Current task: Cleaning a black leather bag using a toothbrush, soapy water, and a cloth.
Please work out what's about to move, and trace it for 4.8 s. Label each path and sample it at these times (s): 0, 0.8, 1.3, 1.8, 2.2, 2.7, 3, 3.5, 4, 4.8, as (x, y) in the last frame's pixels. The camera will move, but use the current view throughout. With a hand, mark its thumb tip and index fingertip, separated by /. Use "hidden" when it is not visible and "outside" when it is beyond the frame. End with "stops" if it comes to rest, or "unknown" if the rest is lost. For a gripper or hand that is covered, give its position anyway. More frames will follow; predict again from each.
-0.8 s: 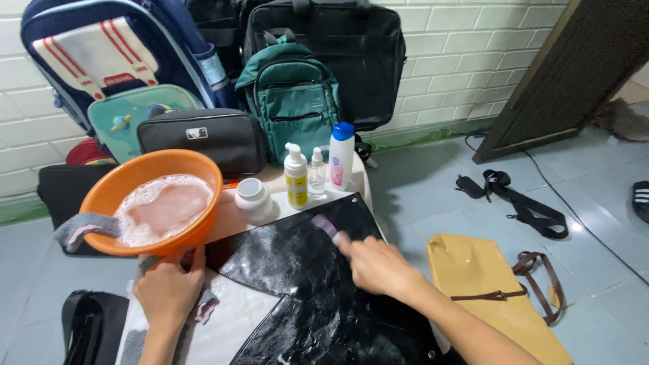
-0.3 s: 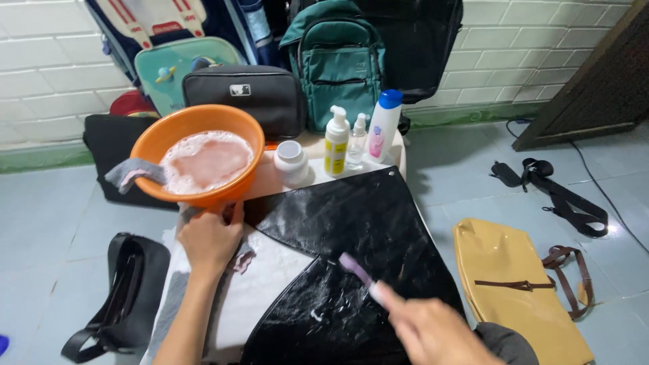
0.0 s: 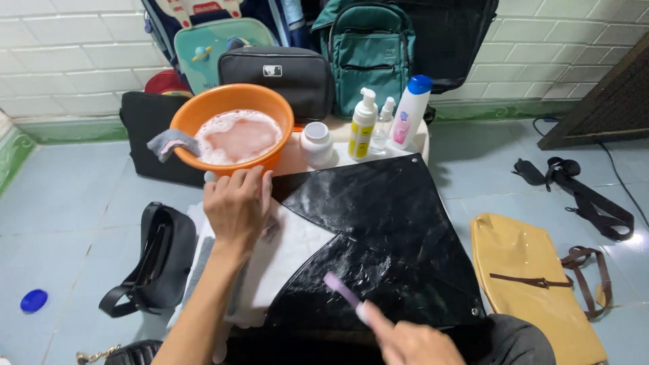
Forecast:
purple and white toothbrush: (355, 302) (333, 311) (345, 284) (368, 250) (345, 282) (333, 287) (334, 294) (324, 329) (360, 292) (351, 295)
left hand: (264, 175)/(255, 175) (275, 320)/(298, 319) (278, 321)/(270, 325) (282, 321)/(276, 316) (281, 323)/(277, 311) (263, 323)/(278, 311) (266, 323)/(279, 311) (276, 324)/(278, 310) (290, 325)/(254, 292) (291, 339)/(266, 327)
right hand: (391, 342)/(374, 303) (368, 362)/(351, 313) (369, 327)/(359, 283) (391, 289)/(379, 254) (376, 329)/(359, 280) (365, 334)/(347, 284) (365, 346)/(350, 294) (351, 362)/(336, 319) (382, 337)/(370, 298) (375, 341)/(363, 304)

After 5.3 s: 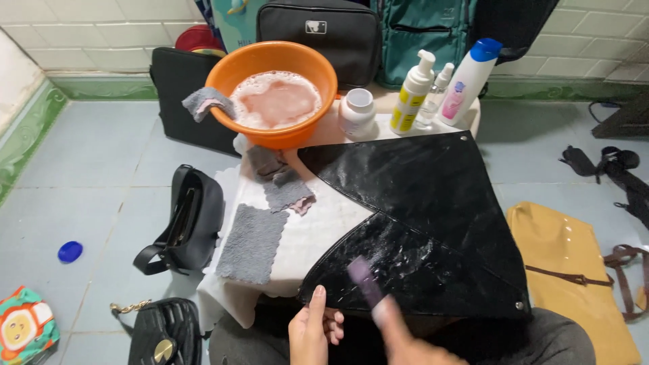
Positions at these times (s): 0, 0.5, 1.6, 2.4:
purple and white toothbrush: (374, 299) (410, 288) (410, 252) (375, 260)
left hand: (315, 291)/(334, 312) (311, 297)/(343, 293) (368, 335)/(357, 296) (321, 311)/(325, 294)
right hand: (381, 328)/(406, 295) (425, 340)/(423, 279) (436, 291)/(421, 262) (398, 292)/(384, 269)

